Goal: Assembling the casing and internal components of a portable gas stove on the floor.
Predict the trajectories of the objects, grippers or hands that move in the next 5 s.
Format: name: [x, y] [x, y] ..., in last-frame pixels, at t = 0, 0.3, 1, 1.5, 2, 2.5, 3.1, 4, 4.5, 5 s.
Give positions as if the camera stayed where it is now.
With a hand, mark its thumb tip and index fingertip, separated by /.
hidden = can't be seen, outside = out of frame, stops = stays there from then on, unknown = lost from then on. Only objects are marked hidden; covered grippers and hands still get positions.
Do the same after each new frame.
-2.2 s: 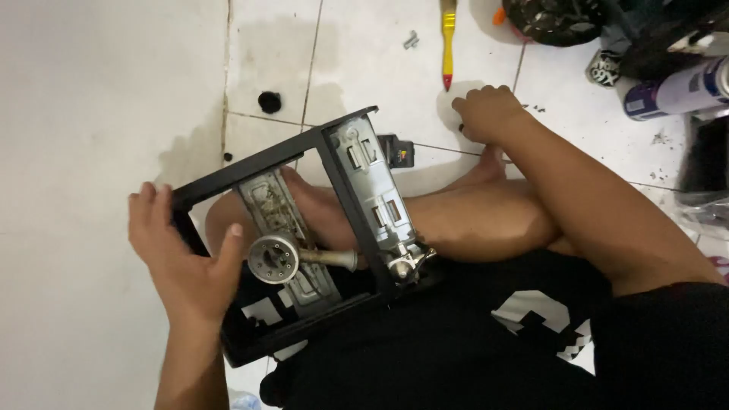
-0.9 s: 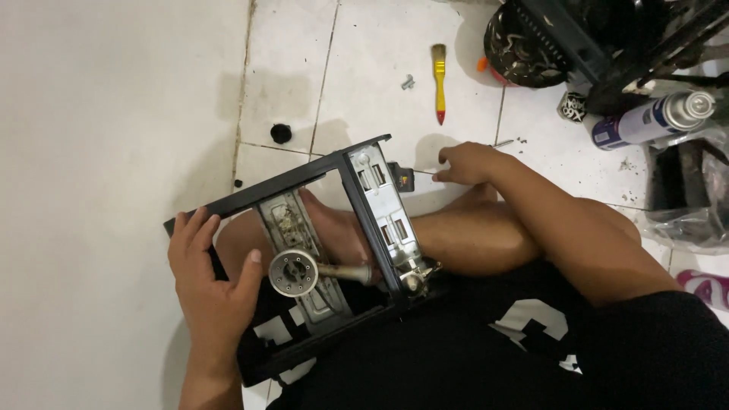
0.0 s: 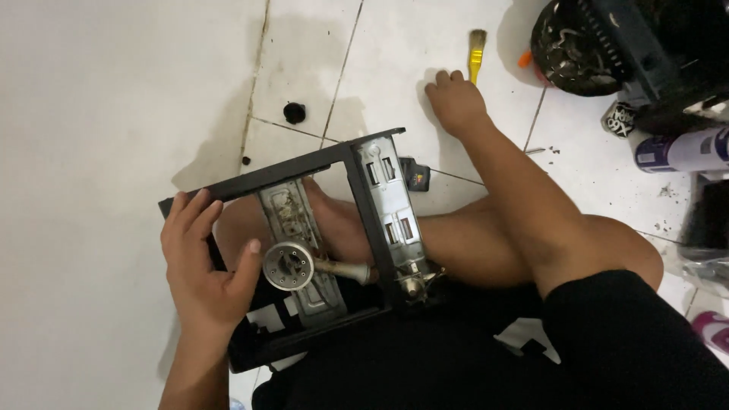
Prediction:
black portable gas stove body: [310, 251] [298, 244] [309, 251] [318, 263] [308, 280] [313, 271] [323, 248] [410, 155] [415, 161] [422, 198]
left hand: [256, 243]/[218, 205] [310, 263]/[279, 214] [372, 225]/[339, 169] [351, 250]/[329, 174] [338, 265]/[324, 183] [289, 375]/[249, 264] [259, 307]/[255, 296] [308, 169]/[306, 128] [318, 193]/[296, 132] [307, 259]/[316, 216]
right hand: [447, 101]/[440, 93] [449, 121]/[450, 105] [464, 157]/[457, 140] [476, 156]/[457, 142] [389, 169]/[385, 149] [388, 152]/[381, 150] [439, 140]/[435, 130] [523, 153]/[530, 149] [541, 160]/[547, 152] [536, 224]/[548, 204]

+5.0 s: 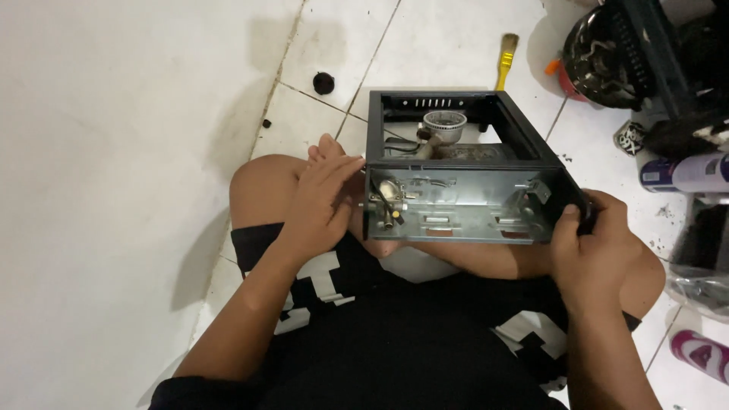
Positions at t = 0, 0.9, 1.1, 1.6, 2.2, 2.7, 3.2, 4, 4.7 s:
black portable gas stove body: [465, 169] [461, 186] [467, 171] stops
small metal bracket: hidden hidden [450, 216] [396, 226] [376, 216] [375, 218] [380, 214] [378, 212] [371, 206]
black piezo igniter with brass tip: [398, 216] [398, 216] [398, 216] [398, 216] [395, 215] [389, 213] [386, 211] [384, 208] [375, 205]
left hand: [344, 204]/[363, 162] [382, 242]/[370, 198] [385, 228]/[377, 184] [388, 237]/[390, 217] [378, 225]/[373, 205] [389, 219]/[377, 198] [385, 216]/[382, 197] [373, 207]/[381, 189] [360, 196]/[361, 185]
right hand: [574, 213]/[591, 195] [479, 238]/[469, 234] [452, 225]/[444, 211] [400, 230]/[406, 211] [400, 218]/[396, 200] [392, 219]/[393, 206] [394, 217]/[388, 206] [396, 220]/[382, 197] [385, 217]/[377, 194]

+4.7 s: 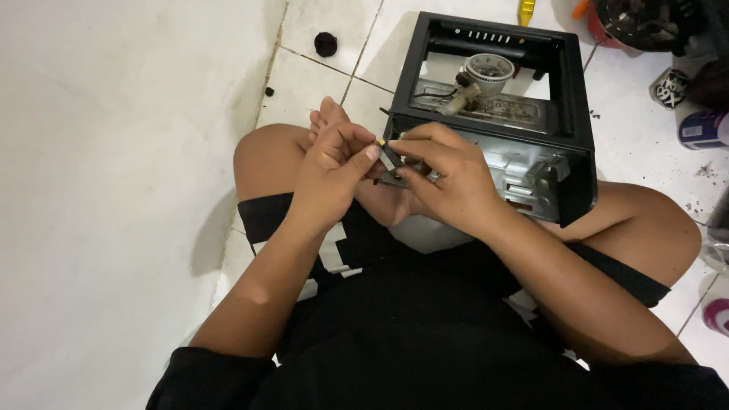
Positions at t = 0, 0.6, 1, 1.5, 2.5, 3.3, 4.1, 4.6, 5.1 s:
black piezo igniter with brass tip: [390, 154] [394, 162] [400, 151] [398, 149] [399, 156] [395, 163] [396, 164] [393, 164] [403, 161]
left hand: [373, 150]/[374, 139] [380, 155]/[382, 145] [389, 168]/[390, 146] [384, 160]/[391, 144] [386, 162]/[386, 141] [385, 158]/[387, 148] [383, 157]/[387, 144] [379, 157]/[381, 143] [371, 153]/[374, 140]
right hand: [400, 169]/[391, 144] [396, 181]/[392, 143] [398, 170]/[400, 134] [395, 169]/[398, 135] [395, 177]/[400, 139] [392, 180]/[394, 154] [392, 177]/[394, 156] [395, 177]/[395, 160] [409, 173]/[416, 159]

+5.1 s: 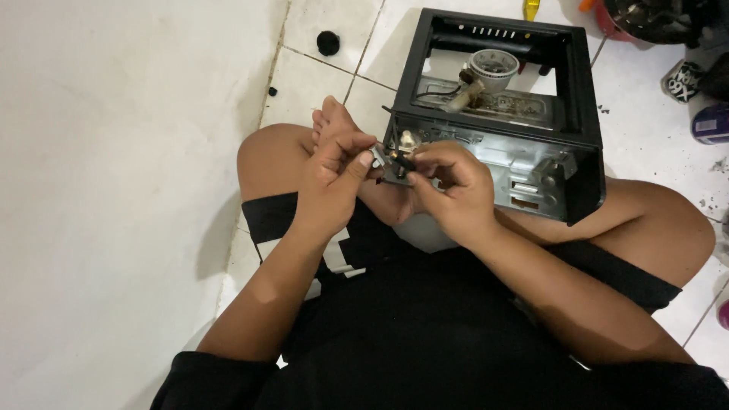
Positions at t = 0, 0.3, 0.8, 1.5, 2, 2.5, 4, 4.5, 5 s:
left hand: [370, 153]/[372, 140] [370, 153]/[374, 137] [375, 157]/[381, 137] [385, 166]/[393, 150] [386, 162]/[377, 129] [388, 164]/[378, 128] [380, 165]/[377, 133] [383, 162]/[391, 138] [382, 162]/[387, 135]
right hand: [409, 173]/[416, 159] [404, 177]/[410, 158] [396, 182]/[401, 151] [398, 182]/[406, 151] [393, 186]/[398, 155] [395, 180]/[390, 147] [391, 167]/[392, 153] [393, 160]/[396, 150] [397, 162]/[399, 143]

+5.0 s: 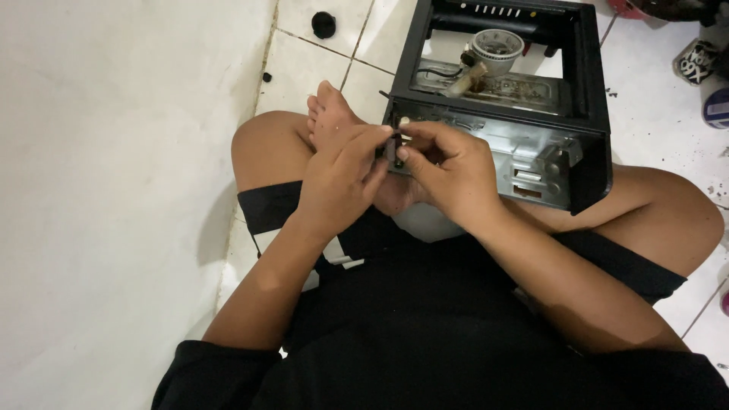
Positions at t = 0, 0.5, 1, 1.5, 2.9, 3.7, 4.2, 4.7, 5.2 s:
small metal bracket: [390, 149] [380, 146] [387, 150] [381, 155] [395, 145] [388, 159] [379, 164] [380, 161] [383, 158]
black piezo igniter with brass tip: [400, 142] [409, 137] [402, 156] [410, 147] [403, 149] [394, 156] [389, 160] [393, 157] [399, 151]
left hand: [385, 151]/[391, 123] [383, 153]/[380, 122] [388, 151]/[390, 134] [385, 160]/[384, 142] [392, 153]/[399, 134] [379, 154]/[389, 134] [378, 167]/[383, 148] [378, 166]/[376, 143] [389, 174]/[379, 141]
right hand: [401, 152]/[403, 132] [414, 146]/[410, 133] [406, 161]/[406, 148] [415, 155]/[414, 144] [407, 155]/[409, 144] [397, 168]/[402, 155] [401, 168]/[399, 161] [403, 167]/[408, 159] [410, 161]/[416, 155]

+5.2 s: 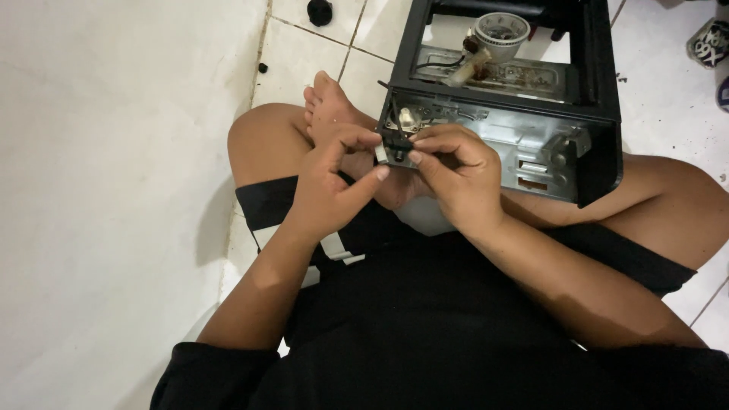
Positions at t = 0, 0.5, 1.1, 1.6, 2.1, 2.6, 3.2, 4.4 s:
small metal bracket: [380, 151] [377, 144] [384, 158] [389, 159] [382, 151] [388, 156] [387, 150] [385, 116]
black piezo igniter with brass tip: [398, 145] [396, 144] [391, 153] [393, 151] [389, 157] [395, 148] [390, 146] hidden
left hand: [387, 168]/[376, 134] [382, 148]/[382, 129] [383, 156]/[385, 136] [398, 172]/[385, 134] [378, 162]/[377, 133] [392, 162]/[390, 132] [389, 155]/[384, 130] [385, 119]/[373, 115]
right hand: [409, 155]/[415, 148] [409, 155]/[415, 149] [395, 162]/[402, 154] [401, 154]/[401, 153] [390, 162]/[388, 162] [405, 152]/[400, 133] [397, 162]/[400, 145] [411, 141]/[409, 121]

